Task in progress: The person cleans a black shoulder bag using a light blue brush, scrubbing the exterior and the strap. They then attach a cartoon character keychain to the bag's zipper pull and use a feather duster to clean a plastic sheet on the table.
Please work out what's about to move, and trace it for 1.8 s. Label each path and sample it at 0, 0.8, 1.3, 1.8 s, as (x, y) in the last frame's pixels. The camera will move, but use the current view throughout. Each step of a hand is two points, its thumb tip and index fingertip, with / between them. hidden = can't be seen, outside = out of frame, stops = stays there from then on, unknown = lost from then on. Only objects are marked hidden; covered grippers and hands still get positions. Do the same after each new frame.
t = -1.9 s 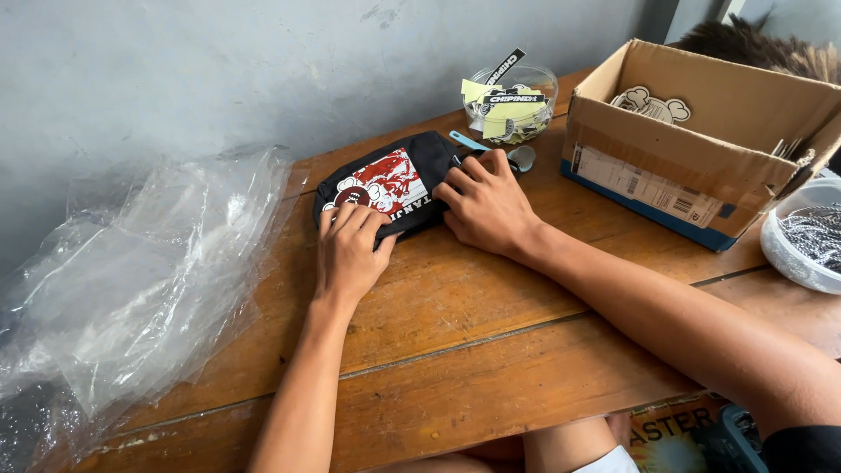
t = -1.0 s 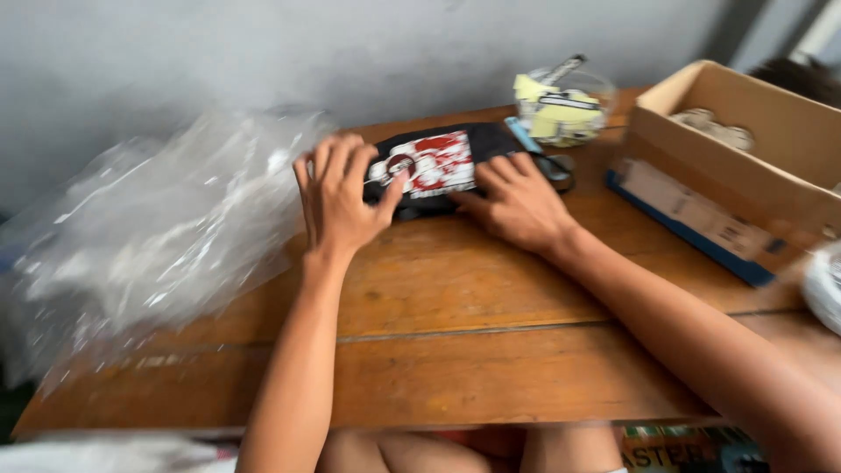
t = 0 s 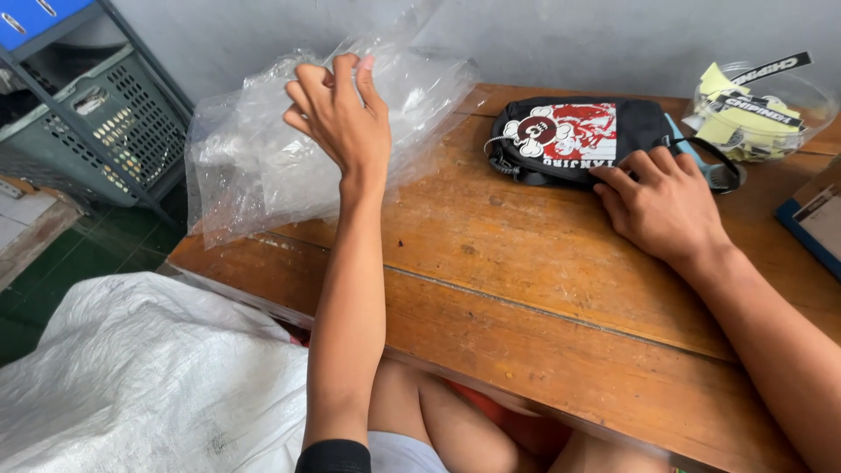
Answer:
clear plastic sheet: (374, 72) (582, 320) (576, 304) (573, 292)
left hand: (365, 59)/(360, 69) (553, 409)/(574, 385) unknown
right hand: (598, 186)/(595, 166) outside outside outside

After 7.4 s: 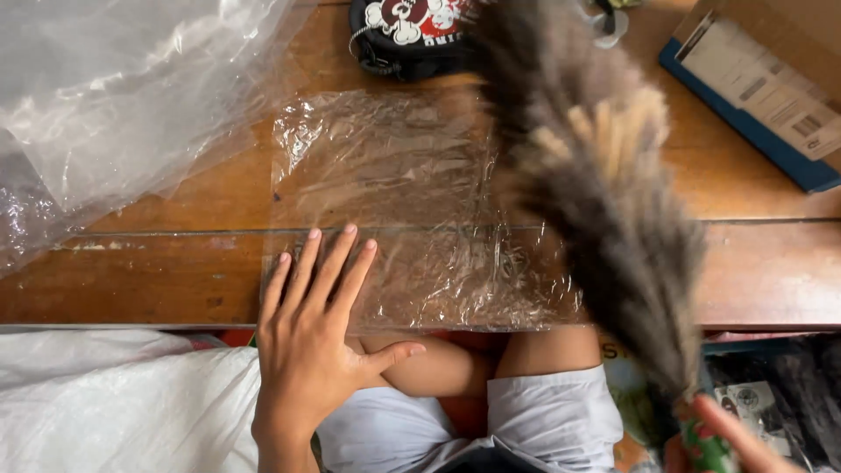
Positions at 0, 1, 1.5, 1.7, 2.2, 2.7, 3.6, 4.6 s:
clear plastic sheet: (420, 210) (489, 218) (579, 197) (601, 201) (645, 234) (526, 232) (557, 228) (557, 228)
feather duster with green handle: (605, 197) (717, 202) (612, 215) (578, 219) (508, 228) (702, 217) (493, 271) (698, 198)
left hand: (421, 345)/(373, 244) (371, 327)/(364, 277) (299, 60)/(294, 135) (380, 59)/(367, 80) (432, 188)/(397, 155) (460, 217)/(437, 146) (414, 242)/(411, 209) (447, 226)/(428, 164)
right hand: outside/(681, 416) (746, 450)/(760, 375) unknown

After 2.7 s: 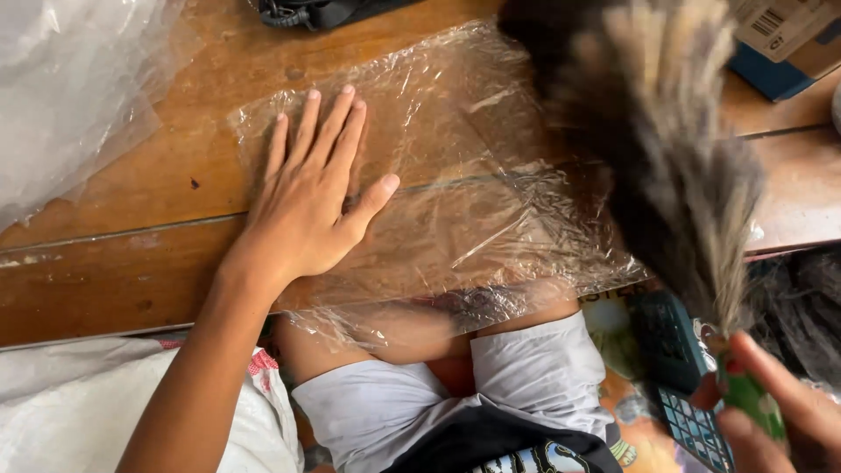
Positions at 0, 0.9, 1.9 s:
feather duster with green handle: (664, 145) (451, 234) (653, 124)
left hand: (392, 181)/(360, 103) (356, 215)/(351, 178) (381, 193)/(355, 125)
right hand: (732, 413)/(740, 333) (650, 430)/(629, 361) (753, 409)/(759, 336)

